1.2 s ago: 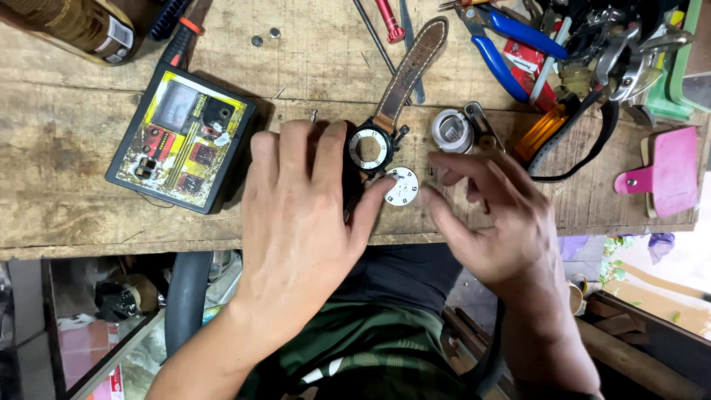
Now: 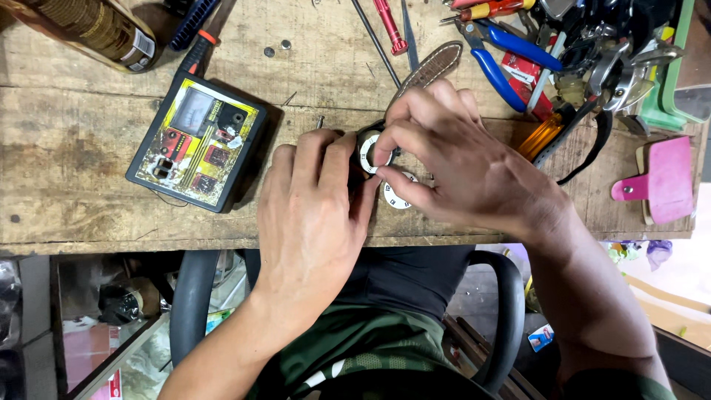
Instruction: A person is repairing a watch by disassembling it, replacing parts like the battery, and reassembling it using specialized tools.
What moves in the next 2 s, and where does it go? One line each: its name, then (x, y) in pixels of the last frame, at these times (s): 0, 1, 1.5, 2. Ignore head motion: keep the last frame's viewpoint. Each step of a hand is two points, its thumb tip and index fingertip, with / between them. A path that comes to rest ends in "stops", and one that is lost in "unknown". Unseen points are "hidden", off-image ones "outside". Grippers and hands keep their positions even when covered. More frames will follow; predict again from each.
black watch case with brown leather strap: (372, 133) (382, 143) (401, 144) (414, 150)
white watch chapter ring: (375, 153) (447, 156) (462, 170) (462, 170)
left hand: (374, 176)/(351, 138) (370, 175)/(360, 139) (376, 172)/(387, 137) (376, 168)/(398, 147)
right hand: (379, 177)/(388, 158) (464, 158)/(468, 151) (460, 166)/(465, 148) (431, 143)/(430, 139)

